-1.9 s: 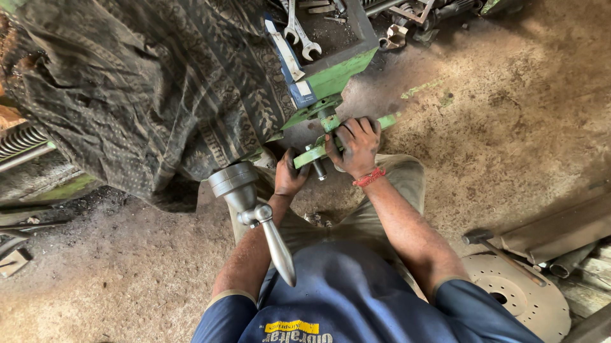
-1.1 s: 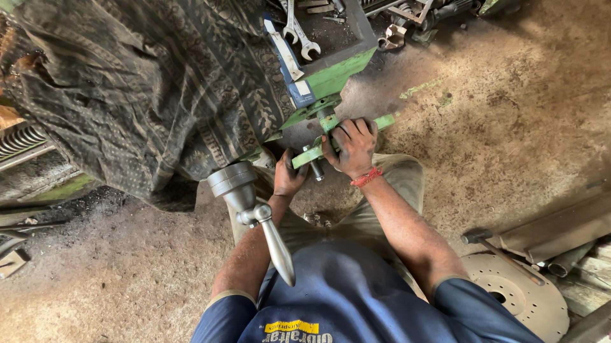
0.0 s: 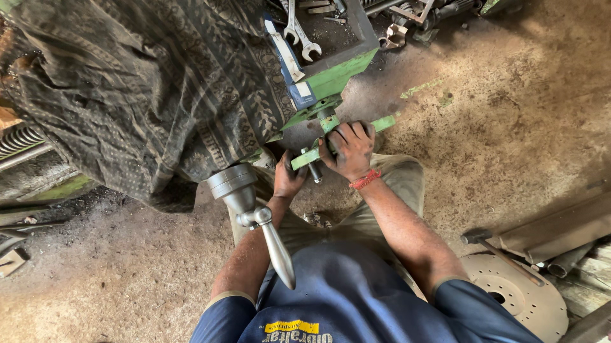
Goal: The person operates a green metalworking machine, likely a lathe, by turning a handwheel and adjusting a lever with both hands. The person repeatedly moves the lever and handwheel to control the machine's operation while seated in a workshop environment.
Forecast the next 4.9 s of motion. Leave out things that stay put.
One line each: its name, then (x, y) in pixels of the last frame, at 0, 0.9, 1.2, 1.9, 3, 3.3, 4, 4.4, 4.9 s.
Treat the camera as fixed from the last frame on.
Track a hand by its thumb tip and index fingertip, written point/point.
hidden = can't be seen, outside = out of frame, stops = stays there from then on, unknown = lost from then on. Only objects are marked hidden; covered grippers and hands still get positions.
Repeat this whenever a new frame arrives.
right hand: (323, 139)/(331, 140) (319, 141)/(328, 142) (319, 142)/(327, 143) (317, 143)/(327, 144) (313, 145)/(322, 146) (311, 145)/(321, 148) (309, 145)/(319, 147) (308, 144)/(316, 145) (298, 148)/(307, 122)

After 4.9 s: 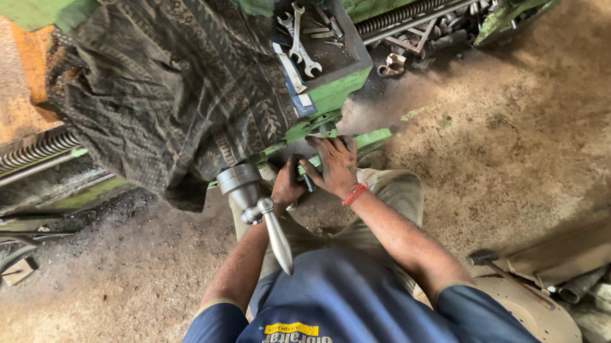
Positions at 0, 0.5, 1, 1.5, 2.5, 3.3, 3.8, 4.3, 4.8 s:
left hand: (307, 179)/(301, 159) (322, 175)/(318, 152) (325, 154)/(316, 143) (320, 160)/(312, 146) (312, 157)/(303, 148) (309, 161)/(301, 153) stops
right hand: (302, 161)/(310, 137) (305, 154)/(318, 121) (310, 149)/(322, 119) (350, 137)/(357, 124) (335, 144)/(351, 124) (333, 149)/(350, 127) (329, 151)/(348, 128) stops

